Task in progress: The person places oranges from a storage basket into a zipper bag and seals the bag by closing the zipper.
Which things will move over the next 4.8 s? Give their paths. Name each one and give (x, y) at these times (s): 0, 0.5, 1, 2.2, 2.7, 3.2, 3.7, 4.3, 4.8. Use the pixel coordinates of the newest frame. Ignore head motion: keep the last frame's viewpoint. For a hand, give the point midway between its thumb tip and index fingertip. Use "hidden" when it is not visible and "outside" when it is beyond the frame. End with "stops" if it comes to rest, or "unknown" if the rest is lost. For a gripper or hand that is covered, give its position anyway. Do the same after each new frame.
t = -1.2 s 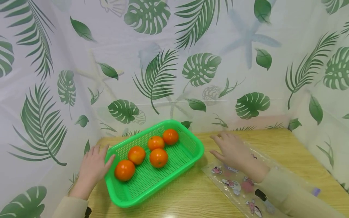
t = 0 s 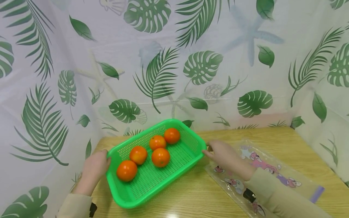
green plastic basket: (157, 163) (155, 164) (154, 164) (151, 167) (151, 167) (151, 167) (151, 166) (150, 165) (149, 164)
left hand: (120, 155) (117, 155) (117, 159) (116, 175) (118, 166) (119, 165) (121, 173) (120, 178) (120, 179)
right hand: (207, 146) (206, 143) (203, 139) (198, 134) (196, 140) (194, 144) (192, 138) (189, 134) (188, 132)

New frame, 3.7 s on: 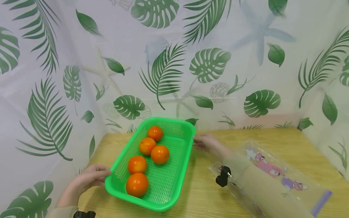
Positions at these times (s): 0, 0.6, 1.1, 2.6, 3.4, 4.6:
right hand: (196, 137) (193, 132) (192, 131) (194, 133) (204, 140) (217, 150)

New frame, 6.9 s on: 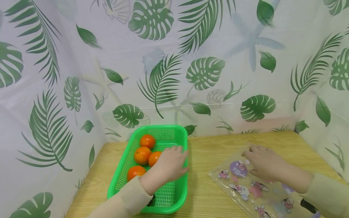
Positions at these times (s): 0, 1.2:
left hand: (192, 157) (215, 166)
right hand: (245, 160) (260, 164)

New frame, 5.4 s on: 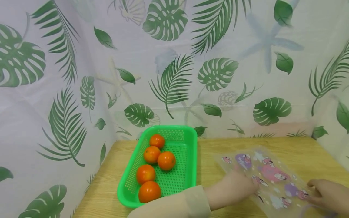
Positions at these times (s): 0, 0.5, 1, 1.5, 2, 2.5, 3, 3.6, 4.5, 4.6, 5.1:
clear zipper bag with cartoon print: (268, 182) (265, 176) (261, 170) (259, 166) (258, 164) (254, 160) (253, 160) (255, 160) (259, 171) stops
left hand: (252, 180) (245, 170) (242, 157) (235, 145) (227, 140) (222, 136) (222, 134) (224, 133) (240, 143) (240, 143) (240, 146)

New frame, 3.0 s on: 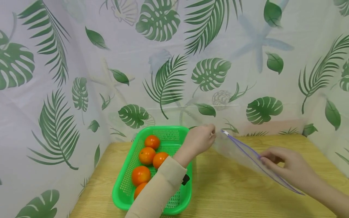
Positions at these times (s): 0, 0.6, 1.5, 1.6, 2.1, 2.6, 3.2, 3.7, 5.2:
clear zipper bag with cartoon print: (246, 157) (249, 157) (253, 169) (252, 168) (252, 168) (253, 173) (254, 168) (254, 166) (248, 166)
left hand: (216, 133) (218, 132) (234, 141) (234, 142) (234, 144) (234, 145) (228, 147) (222, 148) (219, 148)
right hand: (258, 154) (249, 150) (235, 143) (235, 143) (234, 140) (233, 138) (237, 138) (244, 137) (243, 146)

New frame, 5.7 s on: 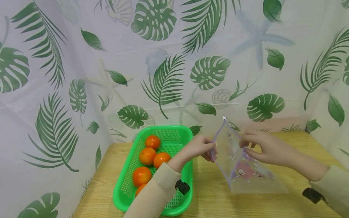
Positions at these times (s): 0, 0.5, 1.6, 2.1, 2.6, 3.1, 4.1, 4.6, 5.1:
left hand: (218, 147) (213, 148) (213, 152) (211, 154) (211, 156) (211, 154) (194, 154) (189, 155) (181, 153)
right hand: (242, 146) (244, 143) (238, 144) (236, 145) stops

